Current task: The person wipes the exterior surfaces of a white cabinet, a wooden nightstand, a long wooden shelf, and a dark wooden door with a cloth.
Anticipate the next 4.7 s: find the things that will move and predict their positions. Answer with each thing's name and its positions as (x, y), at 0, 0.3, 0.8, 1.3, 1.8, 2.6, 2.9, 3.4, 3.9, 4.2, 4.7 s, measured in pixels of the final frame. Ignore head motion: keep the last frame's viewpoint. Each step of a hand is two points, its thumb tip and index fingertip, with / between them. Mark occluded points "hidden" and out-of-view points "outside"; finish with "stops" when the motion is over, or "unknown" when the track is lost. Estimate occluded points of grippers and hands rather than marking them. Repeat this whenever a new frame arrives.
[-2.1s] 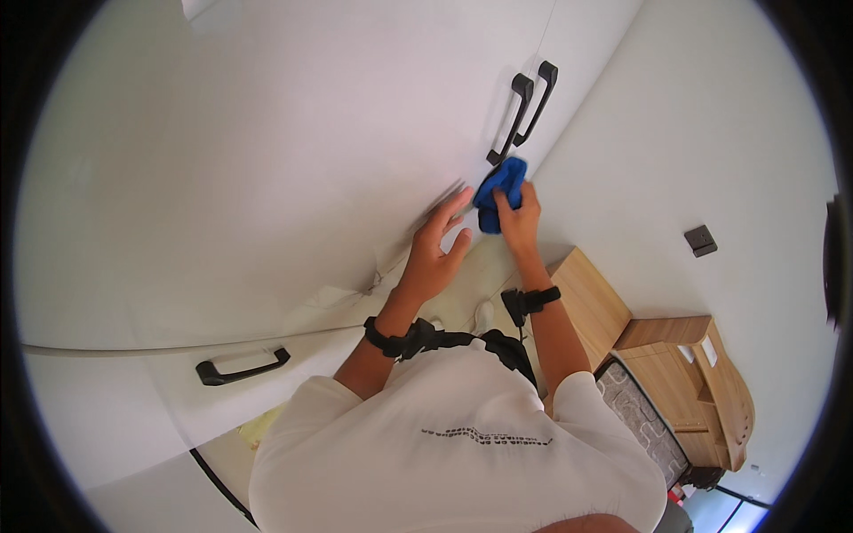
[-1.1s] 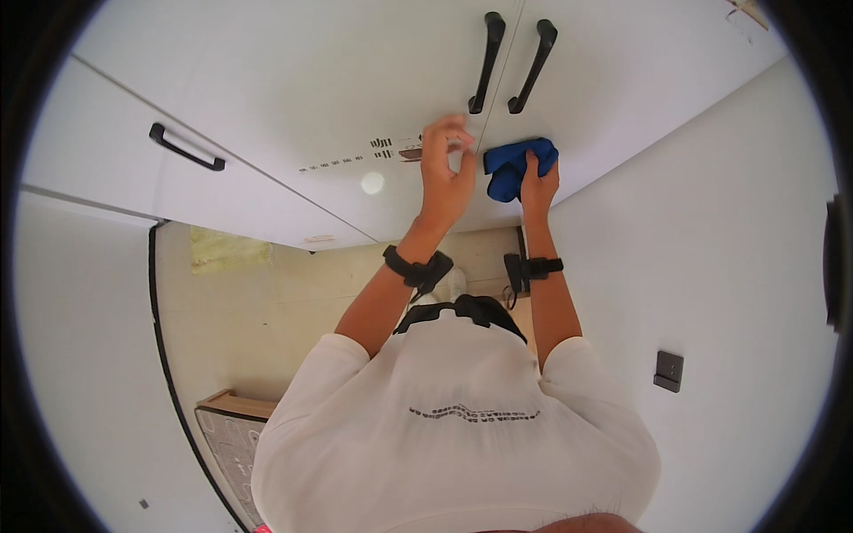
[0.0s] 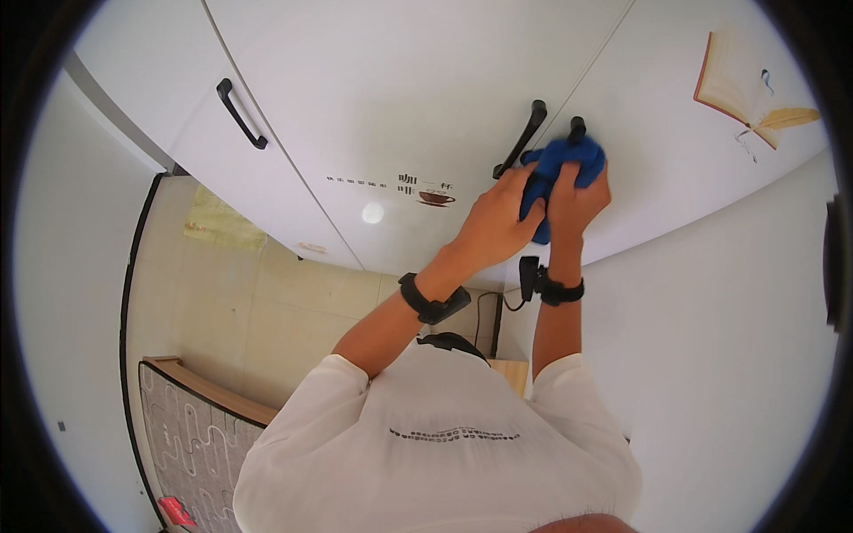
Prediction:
blue and grey cleaning cloth: (558, 169) (535, 202) (571, 224) (585, 195) (572, 142) (577, 187) (579, 147) (516, 184) (487, 218) (491, 235) (503, 246)
left hand: (539, 205)/(530, 171) (523, 221)/(518, 185) (564, 207)/(568, 145) (523, 227)/(531, 193) (551, 201)/(541, 162) (516, 160)/(528, 131) (545, 116)/(550, 87) (498, 182)/(479, 156) (472, 208)/(453, 204) (478, 230)/(476, 241) (492, 274)/(504, 251)
right hand: (568, 154)/(573, 149) (544, 199)/(549, 199) (566, 236)/(567, 229) (585, 213)/(597, 188) (558, 160)/(576, 130) (640, 181)/(643, 155) (592, 184)/(643, 173) (519, 199)/(555, 187) (507, 229)/(522, 225) (515, 238)/(490, 251) (515, 269)/(521, 261)

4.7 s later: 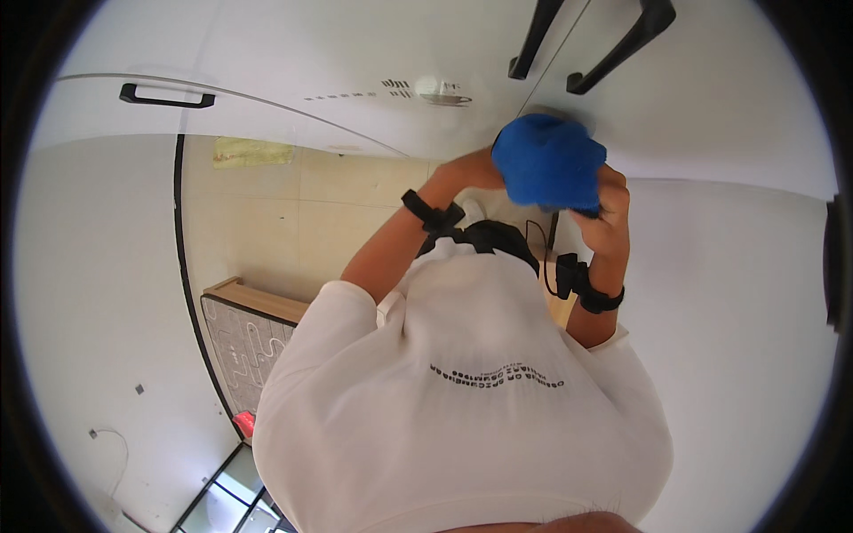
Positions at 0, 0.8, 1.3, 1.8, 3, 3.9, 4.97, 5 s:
blue and grey cleaning cloth: (548, 163) (511, 182) (568, 129) (634, 178) (538, 144) (471, 149) (490, 316) (490, 324)
left hand: (534, 194)/(552, 161) (442, 155)/(486, 139) (566, 106)/(596, 81) (562, 97)/(581, 81) (576, 152)/(613, 133) (570, 146)/(595, 114) (497, 266)/(513, 264) (494, 270)/(508, 269)
right hand: (559, 203)/(568, 193) (534, 179)/(550, 157) (557, 137)/(597, 114) (645, 184)/(675, 184) (535, 140)/(574, 148) (501, 152)/(490, 144) (498, 314)/(508, 318) (497, 323)/(507, 328)

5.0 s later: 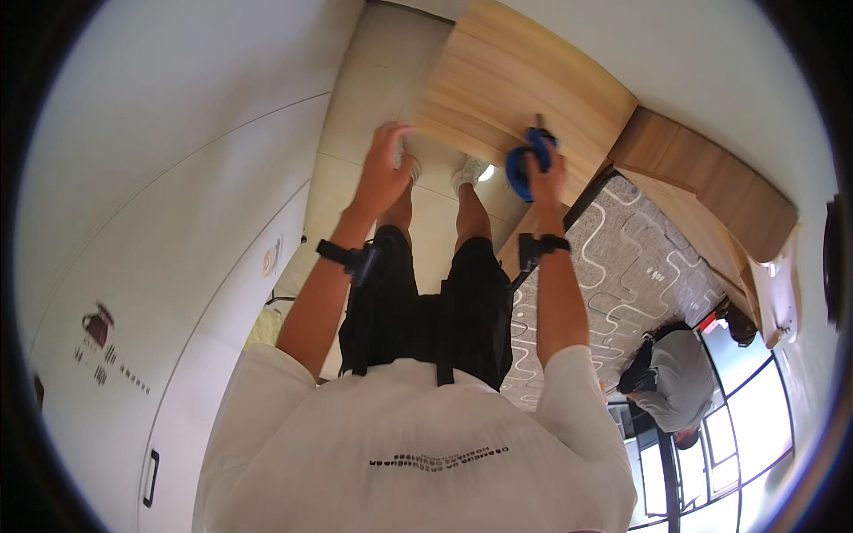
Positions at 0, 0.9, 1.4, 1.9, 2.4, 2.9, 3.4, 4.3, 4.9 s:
blue and grey cleaning cloth: (528, 163) (546, 102) (540, 64) (542, 86) (484, 66) (569, 104) (504, 71) (486, 117) (490, 78)
left hand: (407, 153)/(412, 128) (519, 111)/(542, 89) (512, 88)/(518, 59) (448, 110)/(427, 77) (432, 94)/(430, 111) (420, 96)/(430, 114) (420, 94)/(431, 111) (415, 97)/(425, 115) (416, 97)/(425, 114)
right hand: (529, 152)/(546, 138) (539, 118)/(566, 103) (525, 85)/(553, 59) (549, 97)/(573, 64) (461, 64)/(489, 44) (572, 84)/(589, 74) (486, 44)/(492, 35) (464, 106)/(458, 94) (462, 60)/(460, 40)

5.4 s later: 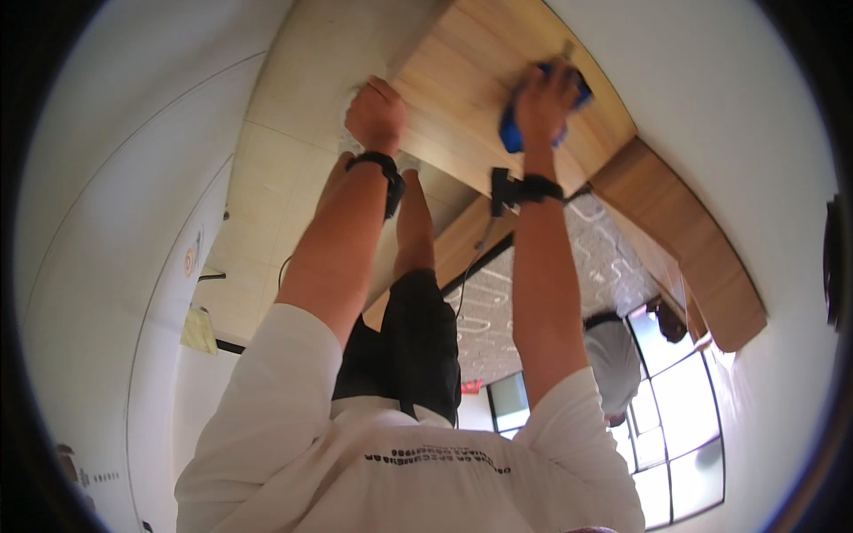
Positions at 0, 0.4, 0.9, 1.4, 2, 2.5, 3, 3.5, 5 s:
blue and grey cleaning cloth: (540, 104) (556, 110) (527, 110) (574, 138) (448, 108) (504, 188) (448, 136) (521, 176) (464, 119)
left hand: (377, 78)/(382, 100) (370, 80)/(375, 100) (377, 78)/(381, 96) (373, 74)/(377, 93) (374, 74)/(376, 94) (383, 77)/(365, 76) (405, 162)/(450, 128) (495, 186)/(524, 171) (441, 100)/(463, 89)
right hand: (523, 72)/(552, 53) (544, 88)/(575, 74) (493, 100)/(530, 80) (569, 118)/(595, 110) (413, 136)/(419, 104) (508, 174)/(532, 177) (438, 159)/(473, 141) (485, 197)/(512, 187) (384, 145)/(412, 122)

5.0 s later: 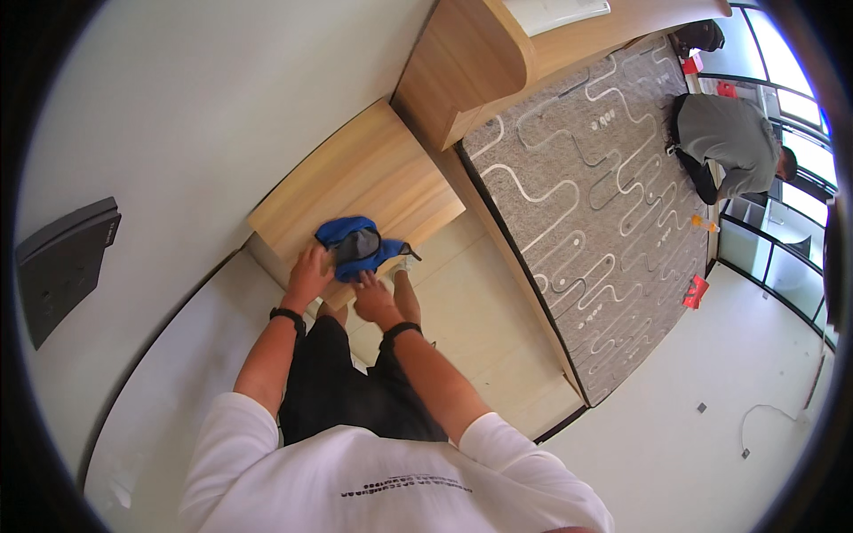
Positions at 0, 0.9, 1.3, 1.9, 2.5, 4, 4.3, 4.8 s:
blue and grey cleaning cloth: (357, 248) (362, 306) (542, 237) (636, 35) (613, 0) outside outside (644, 5)
left hand: (329, 269)/(326, 254) (355, 312)/(357, 294) (526, 262)/(533, 235) (577, 45)/(591, 28) (542, 24)/outside (543, 28)/(537, 3) (551, 23)/outside (570, 16)/(551, 2)
right hand: (355, 303)/(353, 277) (413, 323)/(396, 288) (532, 264)/(548, 208) (634, 56)/(642, 34) (611, 20)/(618, 4) (617, 16)/outside (641, 5)/outside (647, 18)/outside

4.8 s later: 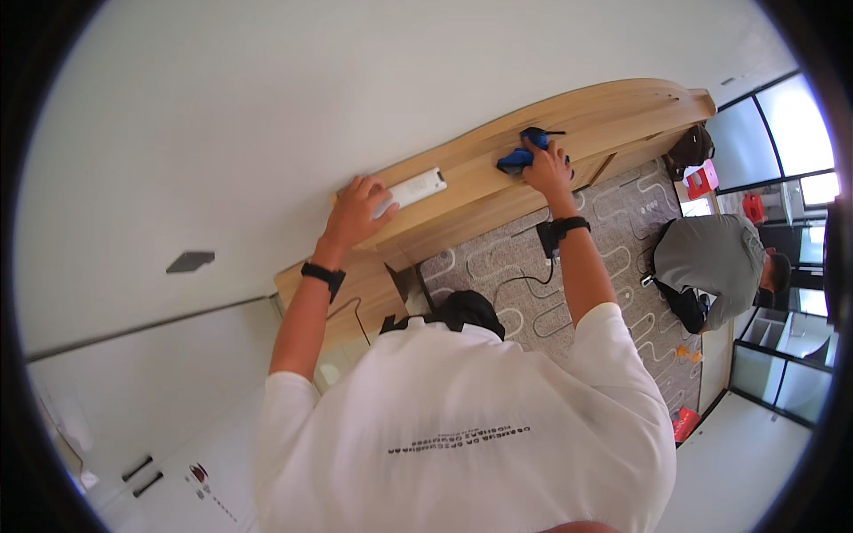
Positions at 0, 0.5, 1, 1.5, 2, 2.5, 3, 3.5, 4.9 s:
blue and grey cleaning cloth: (530, 155) (511, 164) (557, 148) (599, 126) (559, 149) (572, 140) (523, 166) (495, 176) (339, 231)
left hand: (393, 207)/(388, 198) (389, 209)/(387, 197) (391, 212)/(387, 197) (387, 213)/(384, 200) (385, 217)/(381, 202) (389, 211)/(384, 196) (368, 205)/(358, 202) (368, 233)/(335, 201) (333, 238)/(326, 226)
right hand: (530, 167)/(525, 138) (520, 183)/(508, 151) (551, 159)/(545, 135) (598, 130)/(601, 117) (545, 157)/(553, 141) (558, 140)/(570, 128) (511, 174)/(517, 144) (485, 180)/(482, 157) (348, 245)/(341, 222)

